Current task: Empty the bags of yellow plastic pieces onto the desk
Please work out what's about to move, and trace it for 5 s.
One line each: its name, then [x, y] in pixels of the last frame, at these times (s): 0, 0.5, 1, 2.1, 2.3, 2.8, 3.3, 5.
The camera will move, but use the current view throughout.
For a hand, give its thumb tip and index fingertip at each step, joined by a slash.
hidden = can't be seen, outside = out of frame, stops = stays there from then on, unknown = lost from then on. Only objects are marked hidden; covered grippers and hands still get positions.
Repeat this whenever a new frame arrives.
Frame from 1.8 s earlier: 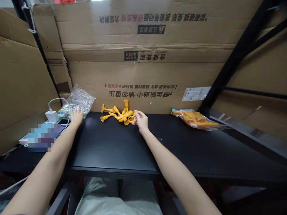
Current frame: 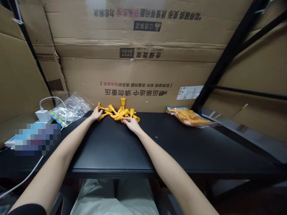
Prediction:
clear plastic bag with colorful header: [71, 109] [71, 109] [69, 107] [63, 105] stops
clear plastic bag with colorful header: [187, 116] [187, 116] [187, 116] [187, 116] [187, 116] [187, 116] [187, 116] [121, 111]
pile of yellow plastic pieces: [118, 112] [120, 113] [120, 113] [120, 112] [120, 112] [122, 114] [126, 114] [123, 122]
right hand: [123, 120]/[121, 119] [127, 120]/[124, 119] [126, 121]/[123, 119] [121, 120]/[120, 121] [119, 123]/[116, 118] [133, 111]/[132, 111] [187, 119]/[180, 119] [135, 113]/[132, 120]

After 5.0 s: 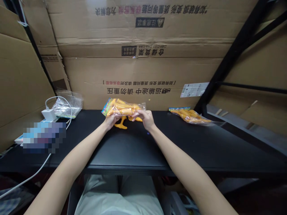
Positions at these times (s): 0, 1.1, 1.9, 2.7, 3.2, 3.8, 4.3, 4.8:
clear plastic bag with colorful header: [123, 109] [122, 113] [124, 111] [125, 108] [126, 101] [124, 101] [123, 98] [127, 86]
left hand: [121, 111]/[122, 108] [117, 110]/[112, 108] [113, 111]/[115, 110] [117, 102]/[120, 106] [119, 92]/[121, 95] [113, 90]/[118, 91] [112, 92]/[115, 96] [117, 78]/[121, 81]
right hand: [137, 111]/[135, 118] [132, 115]/[132, 115] [131, 113]/[132, 112] [137, 105]/[132, 106] [140, 85]/[133, 88] [139, 90]/[138, 96] [131, 97]/[132, 99] [136, 79]/[138, 80]

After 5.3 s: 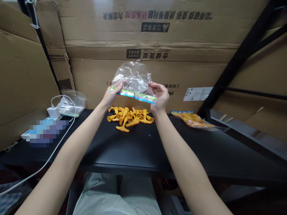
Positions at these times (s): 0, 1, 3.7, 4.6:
clear plastic bag with colorful header: [133, 82] [129, 108] [123, 113] [125, 117]
left hand: [123, 84]/[126, 81] [118, 112]/[117, 111] [112, 111]/[111, 102] [113, 113]/[113, 103]
right hand: [160, 85]/[152, 87] [138, 109]/[137, 111] [134, 109]/[135, 111] [137, 108]/[138, 112]

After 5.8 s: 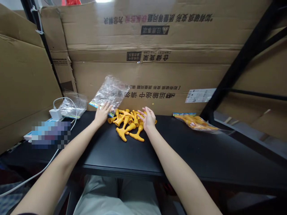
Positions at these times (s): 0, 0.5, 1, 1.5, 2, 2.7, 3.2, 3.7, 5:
clear plastic bag with colorful header: [109, 95] [75, 101] [75, 103] stops
pile of yellow plastic pieces: [130, 122] [130, 122] [131, 121] [130, 121] [130, 121] [134, 119] [136, 119] stops
left hand: [106, 113]/[113, 106] [82, 113]/[82, 109] [85, 115]/[80, 112] [84, 116]/[86, 111] [89, 113]/[89, 110] [120, 116]/[122, 117] [122, 113]/[123, 112] [113, 115]/[113, 107] [110, 116]/[112, 115]
right hand: [145, 106]/[146, 108] [139, 110]/[141, 111] [124, 126]/[125, 121] [122, 129]/[125, 119] [123, 132]/[125, 119] [138, 122]/[136, 115] [139, 122]/[136, 113] [142, 120]/[139, 114] [194, 125]/[190, 124]

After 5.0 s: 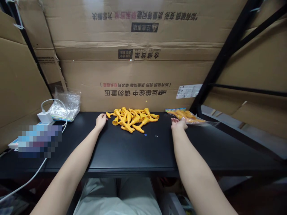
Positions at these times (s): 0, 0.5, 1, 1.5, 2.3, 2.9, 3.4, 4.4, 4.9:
clear plastic bag with colorful header: [187, 117] [186, 117] [185, 117] [166, 107] [118, 113] [115, 114] [119, 113] [120, 110] [121, 109]
left hand: [105, 116]/[107, 115] [106, 117]/[108, 115] [106, 117]/[108, 115] [106, 116]/[109, 114] [109, 107]/[114, 107] [104, 105]/[115, 107] [113, 114]/[115, 113] [115, 110]/[111, 100] [115, 112]/[118, 102]

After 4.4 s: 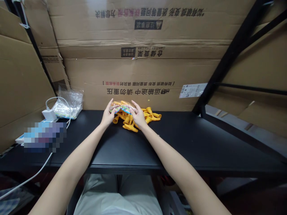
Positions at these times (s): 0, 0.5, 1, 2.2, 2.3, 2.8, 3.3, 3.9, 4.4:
clear plastic bag with colorful header: [122, 108] [123, 107] [126, 105] [132, 98] [134, 98] [135, 95] [124, 103] [121, 102] [124, 108]
left hand: [117, 108]/[113, 98] [117, 110]/[120, 101] [121, 115]/[118, 102] [111, 115]/[113, 115] [112, 115]/[112, 114] [111, 112]/[110, 110] [108, 106]/[113, 112] [109, 105]/[110, 108] [110, 105]/[109, 112]
right hand: [129, 109]/[130, 100] [131, 108]/[130, 101] [133, 106]/[135, 97] [134, 106]/[131, 106] [134, 107]/[132, 105] [135, 107]/[138, 96] [133, 111]/[136, 98] [132, 112]/[130, 106] [132, 107]/[133, 111]

